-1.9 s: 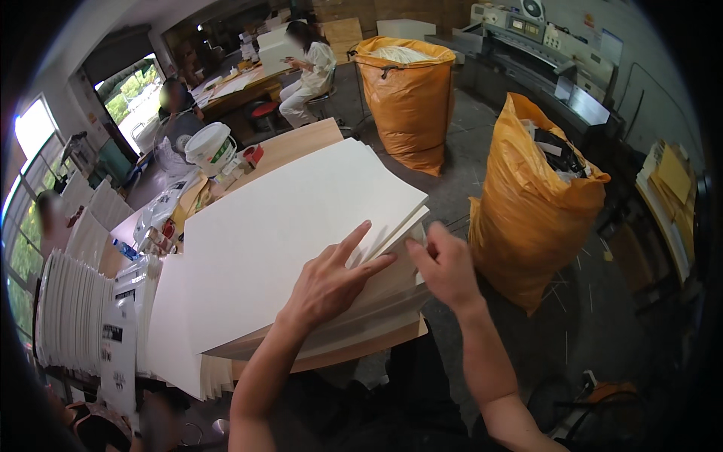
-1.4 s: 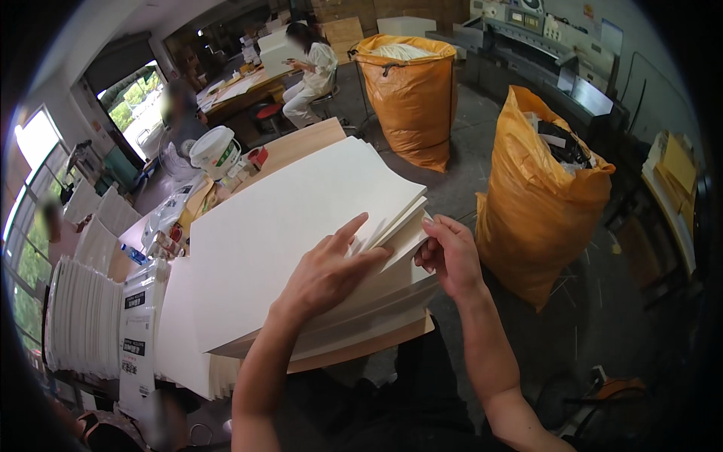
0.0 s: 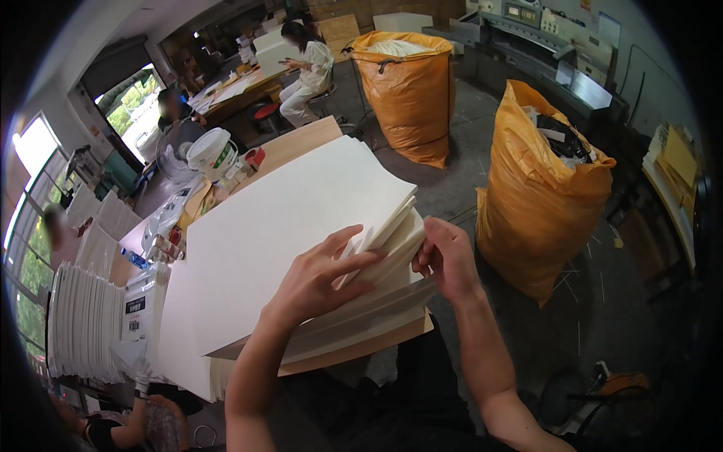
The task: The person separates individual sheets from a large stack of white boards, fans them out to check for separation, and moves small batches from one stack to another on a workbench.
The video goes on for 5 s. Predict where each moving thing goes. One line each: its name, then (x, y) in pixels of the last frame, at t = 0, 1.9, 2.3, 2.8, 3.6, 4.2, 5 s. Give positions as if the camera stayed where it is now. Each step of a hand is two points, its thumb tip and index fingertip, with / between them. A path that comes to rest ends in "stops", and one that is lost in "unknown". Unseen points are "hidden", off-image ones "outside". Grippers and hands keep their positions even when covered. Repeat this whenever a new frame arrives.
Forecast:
left hand: (365, 282)/(380, 256) (376, 281)/(384, 234) (366, 271)/(395, 258) (377, 294)/(392, 259) (373, 292)/(391, 258) (370, 280)/(388, 258) (373, 295)/(390, 259)
right hand: (421, 223)/(429, 251) (429, 269)/(433, 269) (426, 230)/(436, 250) (427, 228)/(434, 252) (426, 224)/(430, 250) stops

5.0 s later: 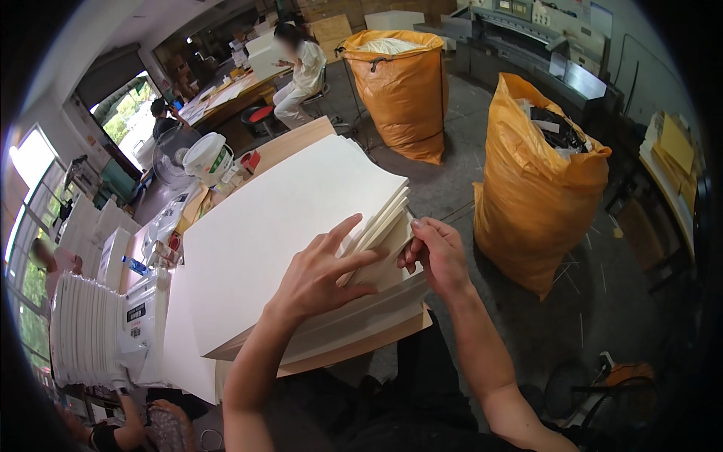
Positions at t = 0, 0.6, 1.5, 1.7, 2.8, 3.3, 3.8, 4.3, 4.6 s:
batch of white boards: (289, 235) (283, 242) (268, 273) (302, 251) (124, 342) (171, 338) (179, 328) stops
left hand: (366, 292)/(381, 256) (377, 296)/(396, 245) (328, 332)/(315, 328) (240, 360)/(229, 353) (187, 408)/(183, 399) (206, 395)/(209, 389) (196, 410)/(192, 406) (339, 277)/(348, 268) (350, 284)/(348, 265)
right hand: (417, 220)/(416, 246) (384, 306)/(377, 287) (414, 299)/(414, 263) (439, 270)/(433, 249) (164, 323)/(169, 306) (217, 348)/(229, 346) (368, 379)/(370, 380) (427, 257)/(444, 272) (384, 234)/(410, 251)

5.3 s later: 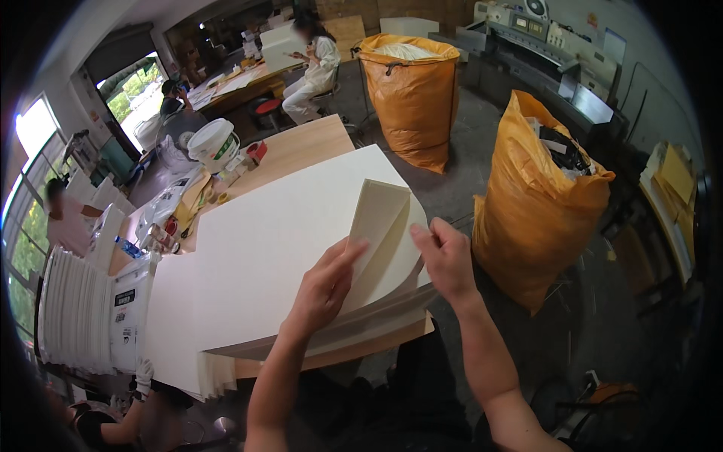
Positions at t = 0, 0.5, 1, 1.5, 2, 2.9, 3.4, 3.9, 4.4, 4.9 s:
left hand: (361, 278)/(366, 247) (373, 287)/(367, 256) (370, 286)/(370, 255) (370, 295)/(371, 257) (378, 286)/(384, 244) (387, 300)/(386, 262) (368, 275)/(382, 251) (376, 292)/(382, 261) (376, 286)/(387, 264) (377, 290)/(389, 264)
right hand: (423, 222)/(432, 249) (421, 225)/(430, 248) (420, 225)/(429, 248) (426, 256)/(440, 267) (401, 295)/(401, 281) (428, 226)/(435, 247) (416, 232)/(427, 254) (434, 223)/(438, 251) (429, 223)/(432, 249) (427, 222)/(435, 248)

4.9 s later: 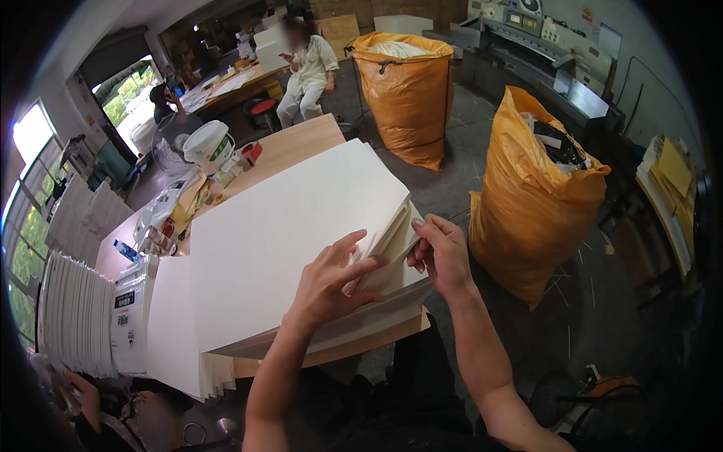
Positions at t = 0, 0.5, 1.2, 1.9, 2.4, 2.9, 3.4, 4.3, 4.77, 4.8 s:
batch of white boards: (294, 237) (308, 239) (297, 238) (300, 236) (302, 236) (303, 236) (301, 235) (303, 235) stops
left hand: (370, 286)/(381, 260) (375, 297)/(399, 273) (372, 272)/(394, 251) (381, 292)/(390, 259) (367, 271)/(394, 255) (375, 283)/(391, 256) (377, 291)/(390, 260) (378, 289)/(392, 258) (378, 283)/(393, 235) (379, 280)/(391, 232)
right hand: (418, 218)/(426, 243) (396, 302)/(390, 281) (420, 243)/(440, 257) (425, 226)/(433, 248) (417, 235)/(425, 255) (430, 228)/(431, 253) (423, 226)/(430, 250) (442, 251)/(446, 253) (398, 292)/(393, 275) (399, 289)/(394, 272)

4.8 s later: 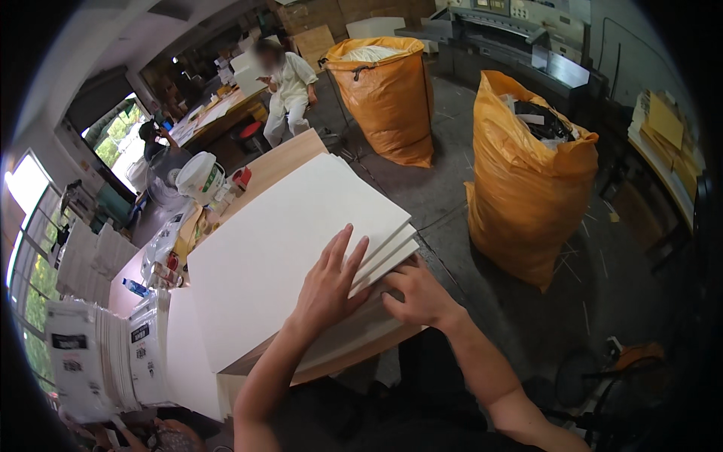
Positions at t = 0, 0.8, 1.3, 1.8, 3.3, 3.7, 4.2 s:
batch of white boards: (291, 254) (284, 253) (286, 251) (285, 251) (285, 251) (285, 252) (268, 268)
left hand: (365, 288)/(368, 240) (363, 277)/(374, 262) (369, 295)/(380, 260) (360, 284)/(378, 263) (359, 286)/(377, 264) (370, 296)/(383, 267) (316, 309)/(308, 276)
right hand: (386, 294)/(379, 278) (399, 238)/(409, 259) (401, 236)/(410, 260) (401, 237)/(409, 258) (403, 235)/(408, 256) (388, 288)/(391, 275) (379, 307)/(380, 278)

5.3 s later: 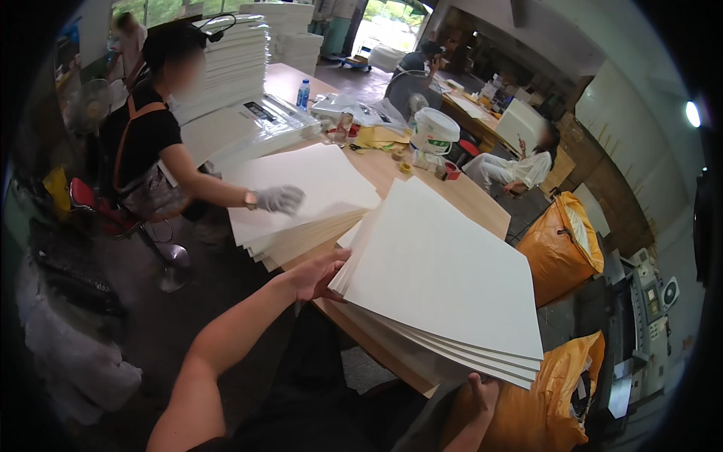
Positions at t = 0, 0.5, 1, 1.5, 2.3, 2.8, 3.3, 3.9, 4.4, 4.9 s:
batch of white boards: (443, 280) (448, 274) (376, 204) (293, 147) (294, 186) (309, 182) (301, 181) (304, 183) (350, 194) (350, 194)
left hand: (345, 244)/(362, 273) (391, 259)/(393, 260) (286, 251)/(297, 225) (220, 202)/(228, 192) (231, 211)/(243, 211) (276, 211)/(276, 199) (298, 221)/(297, 210) (288, 215)/(287, 204) (322, 192)/(331, 182) (325, 214)/(335, 211)
right hand: (471, 375)/(484, 360) (511, 375)/(500, 357) (451, 301)/(453, 287) (316, 179)/(331, 179) (293, 260)/(291, 262) (447, 426)/(438, 431) (422, 425)/(415, 428) (415, 417)/(410, 419) (500, 375)/(506, 368) (494, 365)/(503, 359)

